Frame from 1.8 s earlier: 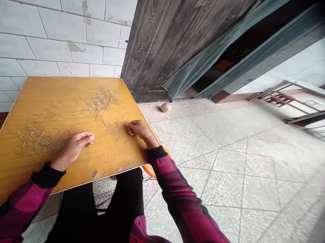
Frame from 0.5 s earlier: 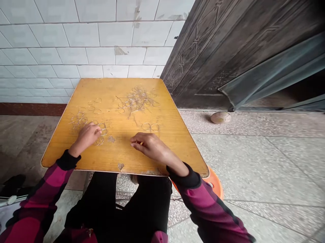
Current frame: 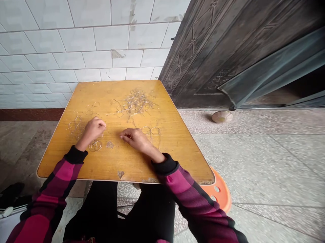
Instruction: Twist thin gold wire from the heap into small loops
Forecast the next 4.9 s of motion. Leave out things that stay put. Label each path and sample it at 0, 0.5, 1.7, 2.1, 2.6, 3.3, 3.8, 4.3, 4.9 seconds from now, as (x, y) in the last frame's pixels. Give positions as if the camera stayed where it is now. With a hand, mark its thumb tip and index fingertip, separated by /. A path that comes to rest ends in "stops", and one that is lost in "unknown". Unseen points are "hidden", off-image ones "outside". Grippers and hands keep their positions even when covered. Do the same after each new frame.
thin gold wire: (106, 130) (111, 124) (125, 151) (127, 141) (115, 135) (106, 132) (108, 132) (114, 132) (113, 134)
left hand: (104, 127)/(105, 129) (106, 123)/(104, 124) (121, 149)/(118, 153) (120, 140)/(118, 144) (108, 124)/(108, 128) (102, 117)/(102, 123) (103, 118)/(104, 123) (109, 123)/(111, 127) (113, 125)/(114, 129)
right hand: (122, 137)/(120, 138) (119, 134)/(118, 133) (123, 146)/(121, 149) (129, 138)/(130, 140) (121, 141)/(122, 135) (111, 143)/(110, 145) (108, 142)/(111, 147) (117, 137)/(118, 135) (112, 136)/(114, 142)

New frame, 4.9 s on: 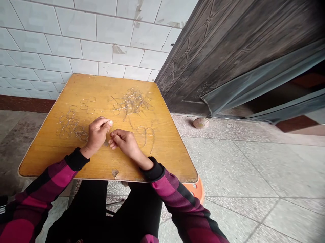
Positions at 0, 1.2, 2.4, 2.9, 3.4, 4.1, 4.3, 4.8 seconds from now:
thin gold wire: (111, 131) (121, 136) (122, 134) (125, 138) (126, 137) (142, 140) (138, 138) (138, 138)
left hand: (111, 122)/(112, 126) (113, 123)/(114, 130) (114, 121)/(117, 125) (114, 125)/(113, 127) (114, 124)/(114, 127) (116, 129)/(116, 130) (116, 130)/(116, 130) (104, 122)/(106, 121)
right hand: (109, 133)/(110, 140) (114, 130)/(116, 135) (115, 129)/(117, 133) (118, 128)/(121, 132) (119, 128)/(121, 132) (135, 132)/(138, 138) (139, 129)/(143, 138) (152, 152)/(149, 155)

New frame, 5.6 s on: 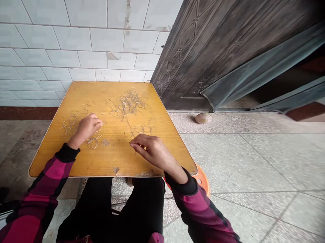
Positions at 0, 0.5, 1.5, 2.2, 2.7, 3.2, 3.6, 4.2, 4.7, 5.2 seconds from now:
thin gold wire: (103, 128) (111, 129) (105, 136) (109, 130) (118, 128) (119, 129) (114, 136) (116, 140) (110, 135) (110, 141)
left hand: (101, 124)/(101, 127) (102, 121)/(101, 124) (98, 120)/(99, 121) (105, 132)/(109, 130) (115, 142)/(121, 142) (117, 145)/(123, 144) (114, 136)/(116, 126) (118, 142)/(118, 144) (112, 128)/(111, 132) (115, 140)/(113, 142)
right hand: (132, 145)/(130, 147) (120, 128)/(120, 131) (110, 146)/(111, 150) (107, 146)/(104, 143) (123, 124)/(121, 128) (123, 125)/(124, 128) (117, 134)/(119, 136) (116, 141)/(115, 141) (120, 133)/(119, 129) (119, 135)/(114, 135)

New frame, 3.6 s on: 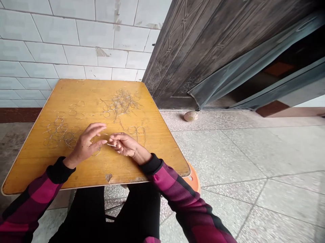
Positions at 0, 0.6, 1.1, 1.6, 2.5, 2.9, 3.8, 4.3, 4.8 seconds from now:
thin gold wire: (105, 140) (107, 143) (100, 139) (101, 145) (100, 143) (99, 143) (95, 139) (98, 142) (98, 142)
left hand: (104, 140)/(107, 129) (109, 146)/(109, 148) (102, 131)/(101, 135) (106, 144)/(104, 146) (104, 136)/(101, 141) (104, 133)/(102, 138) (95, 127)/(94, 131) (94, 126)/(93, 128) (100, 131)/(100, 135)
right hand: (109, 137)/(110, 139) (108, 144)/(106, 144) (112, 136)/(110, 131) (110, 138)/(105, 138) (109, 139)/(104, 140) (106, 139)/(105, 139) (95, 143)/(98, 148) (95, 161)/(101, 167) (100, 137)/(99, 142)

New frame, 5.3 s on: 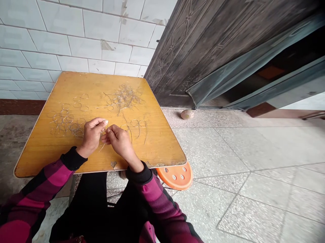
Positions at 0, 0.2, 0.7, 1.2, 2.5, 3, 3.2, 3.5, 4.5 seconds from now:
thin gold wire: (105, 136) (105, 131) (107, 132) (116, 137) (146, 147) (128, 141) stops
thin gold wire: hidden hidden hidden hidden hidden (101, 140) (101, 140) (100, 137) (97, 125)
left hand: (108, 121)/(107, 125) (106, 119)/(104, 123) (105, 118)/(101, 124) (111, 121)/(107, 128) (114, 127)/(113, 128) (108, 123)/(108, 123) (97, 130)/(97, 131) unknown
right hand: (107, 130)/(106, 135) (105, 134)/(106, 139) (104, 144)/(106, 149) (119, 137)/(119, 138) (137, 138)/(140, 141) (138, 139)/(138, 144) (144, 139)/(143, 144) (142, 139)/(141, 144) (123, 125)/(122, 127)

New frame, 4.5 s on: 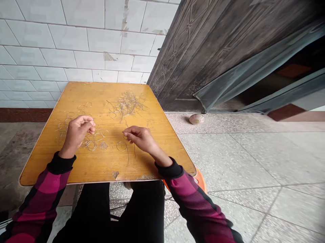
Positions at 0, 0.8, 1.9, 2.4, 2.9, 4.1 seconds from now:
thin gold wire: (98, 134) (112, 131) (113, 136) (111, 125) (111, 134) (111, 138)
left hand: (93, 122)/(93, 121) (106, 128)/(103, 125) (103, 126)/(104, 131) (95, 121)/(97, 126) (108, 129)/(109, 132) (112, 136)/(109, 140)
right hand: (124, 134)/(124, 135) (117, 132)/(118, 133) (120, 138)/(119, 133) (132, 128)/(129, 124) (113, 136)/(111, 135) (117, 137)/(113, 138)

